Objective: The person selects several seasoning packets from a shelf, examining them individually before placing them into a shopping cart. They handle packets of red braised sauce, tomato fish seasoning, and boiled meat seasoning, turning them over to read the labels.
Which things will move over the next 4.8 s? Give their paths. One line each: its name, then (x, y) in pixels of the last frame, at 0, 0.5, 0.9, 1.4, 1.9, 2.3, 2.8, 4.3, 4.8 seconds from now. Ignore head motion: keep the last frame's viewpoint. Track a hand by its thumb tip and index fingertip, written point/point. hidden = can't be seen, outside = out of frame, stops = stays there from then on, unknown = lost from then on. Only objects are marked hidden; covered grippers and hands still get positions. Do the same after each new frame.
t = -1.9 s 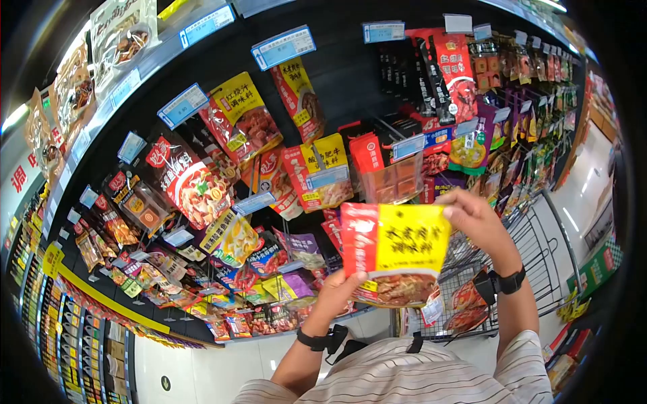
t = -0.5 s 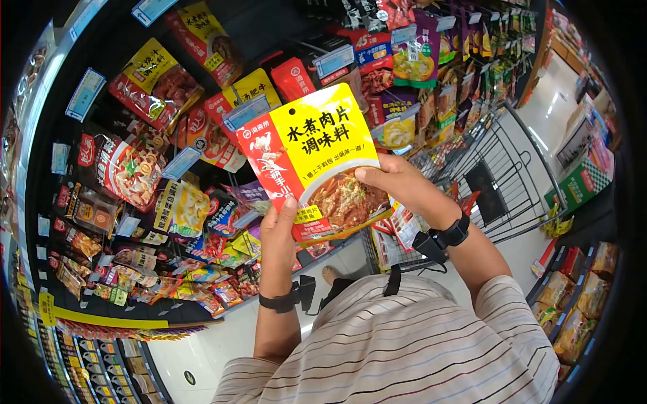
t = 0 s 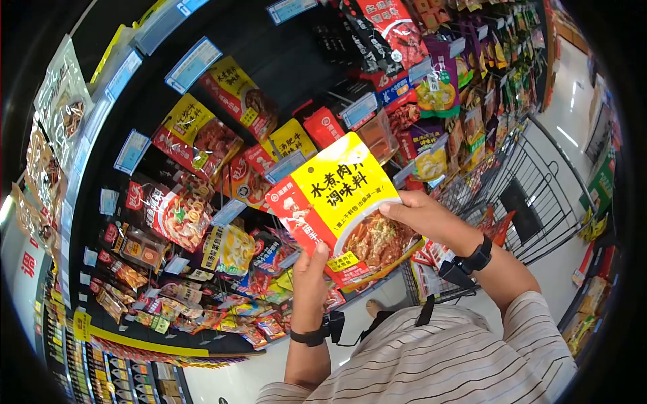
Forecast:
yellow and red boiled meat seasoning packet: (344, 212) (322, 172) (299, 149) (277, 121) (247, 122) (239, 114) (234, 111) (242, 97) (262, 144)
blue hinged price tag holder: (193, 65) (193, 65) (193, 65) (190, 64) (182, 58) (179, 55) (183, 58) (192, 66) hidden
left hand: (322, 244)/(327, 233) (263, 195)/(268, 182) (210, 153)/(209, 139) (172, 100)/(182, 84) (167, 97)/(171, 79) (172, 95)/(174, 78) (177, 95)/(175, 80) (215, 143)/(215, 129) (264, 212)/(263, 189)
right hand: (383, 209)/(372, 208) (367, 159)/(352, 157) (351, 134)/(335, 134) (331, 106)/(318, 109) (296, 102)/(286, 105) (278, 91)/(271, 97) (270, 89)/(262, 94) (260, 79)/(266, 80) (298, 114)/(294, 109)

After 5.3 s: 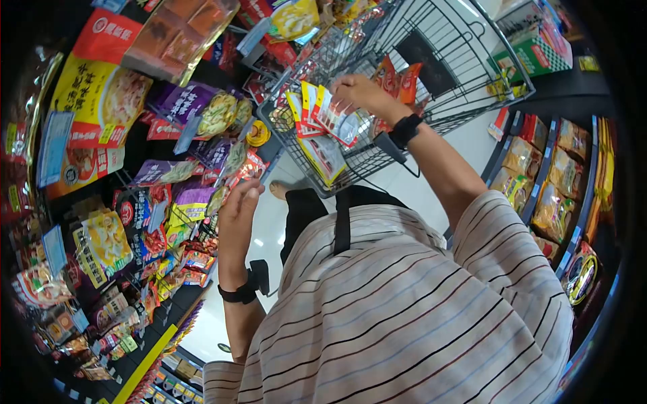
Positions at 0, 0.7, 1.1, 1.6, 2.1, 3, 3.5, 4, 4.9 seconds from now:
yellow and red braised sauce packet: (342, 119) (340, 113) (337, 111) (334, 110) (335, 111) (334, 109) (336, 109) (338, 115) (334, 77)
left hand: (254, 191)/(259, 183) (252, 192)/(254, 191) (250, 194)/(255, 193) (245, 205)/(250, 208) (245, 205)/(250, 208) (253, 212)/(256, 212) (260, 208)/(263, 209) (264, 202)/(265, 205) (280, 100)/(267, 82)
right hand: (336, 90)/(332, 95) (318, 125)/(323, 120) (317, 115)/(329, 117) (309, 118)/(321, 118) (312, 118)/(325, 115) (310, 113)/(318, 112) (308, 112)/(317, 117) (308, 113)/(314, 117) (371, 78)/(378, 81)

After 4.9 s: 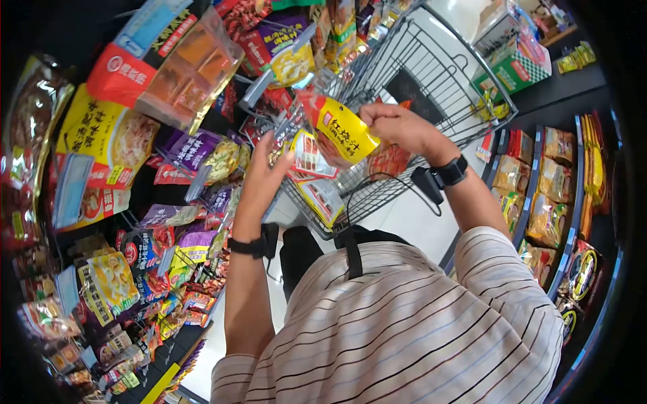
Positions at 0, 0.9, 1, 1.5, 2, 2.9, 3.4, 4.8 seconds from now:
yellow and red braised sauce packet: (339, 131) (253, 129) (238, 130) (109, 130) (64, 107) (32, 118) (42, 102) (45, 88)
left hand: (288, 152)/(274, 134) (193, 186)/(207, 157) (161, 200)/(174, 167) unknown
right hand: (372, 131)/(378, 133) (322, 81)/(275, 90) (289, 117)/(255, 120) (13, 157)/(27, 164) unknown

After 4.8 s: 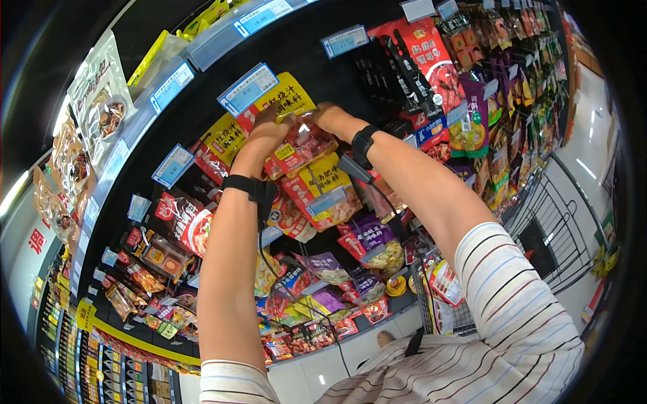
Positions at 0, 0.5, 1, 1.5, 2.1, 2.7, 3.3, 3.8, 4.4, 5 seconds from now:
yellow and red braised sauce packet: hidden hidden (449, 278) (449, 278) (449, 278) (449, 278) (449, 278) (451, 275) (448, 278) (471, 257)
left hand: (294, 115)/(277, 104) (319, 139)/(305, 118) (390, 245)/(388, 221) (420, 279)/(422, 276) (423, 276)/(428, 272) (428, 293)/(432, 291) (410, 307)/(412, 308) (400, 303)/(400, 309) (385, 302)/(386, 309) (411, 288)/(412, 289)
right hand: (310, 115)/(315, 114) (369, 141)/(360, 139) (450, 223)/(445, 227) (463, 268)/(458, 273) (465, 265)/(460, 268) (456, 282)/(453, 286) (473, 278)/(471, 280) (437, 278)/(443, 282) (437, 279)/(439, 282) (478, 260)/(473, 257)

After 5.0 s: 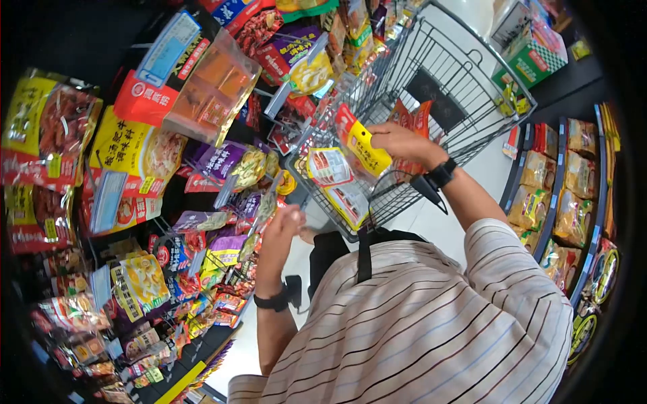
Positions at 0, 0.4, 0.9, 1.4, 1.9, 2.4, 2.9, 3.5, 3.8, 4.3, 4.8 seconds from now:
yellow and red braised sauce packet: (361, 146) (349, 167) (256, 241) (68, 243) (30, 187) (18, 181) (19, 181) (28, 169) (35, 159) (35, 139) (45, 136)
left hand: (296, 215)/(298, 209) (266, 181)/(242, 143) (214, 267)/(223, 243) (84, 333)/(77, 289) unknown
right hand: (371, 144)/(362, 139) (386, 119)/(336, 120) (206, 134)/(205, 164) (15, 232)/(32, 204) unknown

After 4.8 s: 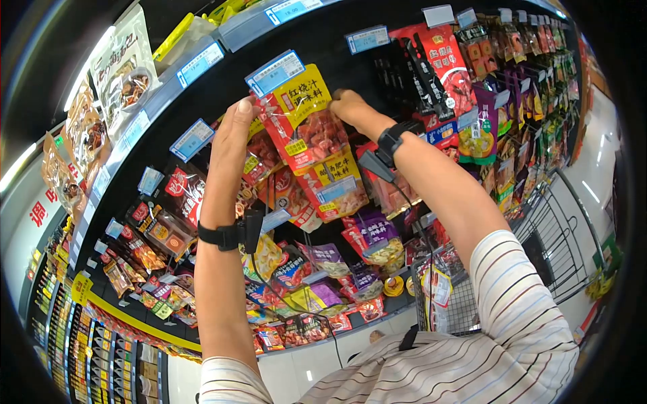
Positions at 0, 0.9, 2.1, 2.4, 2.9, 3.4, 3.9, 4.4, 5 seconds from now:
yellow and red boiled meat seasoning packet: hidden (443, 308) (431, 320) (429, 318) (436, 313) (444, 270) (401, 250) (323, 216) (310, 217)
left hand: (243, 102)/(253, 100) (398, 318)/(396, 316) (395, 315)/(392, 318) (394, 317)/(392, 319) (396, 315)/(394, 316) (410, 292)/(407, 284) (386, 275)/(388, 261) (300, 243)/(312, 235) (285, 244)/(295, 231)
right hand: (331, 105)/(331, 102) (488, 244)/(482, 245) (426, 314)/(431, 313) (430, 314)/(431, 316) (447, 311)/(450, 312) (458, 282)/(454, 275) (431, 223)/(432, 218) (382, 179)/(374, 179) (347, 212)/(335, 207)

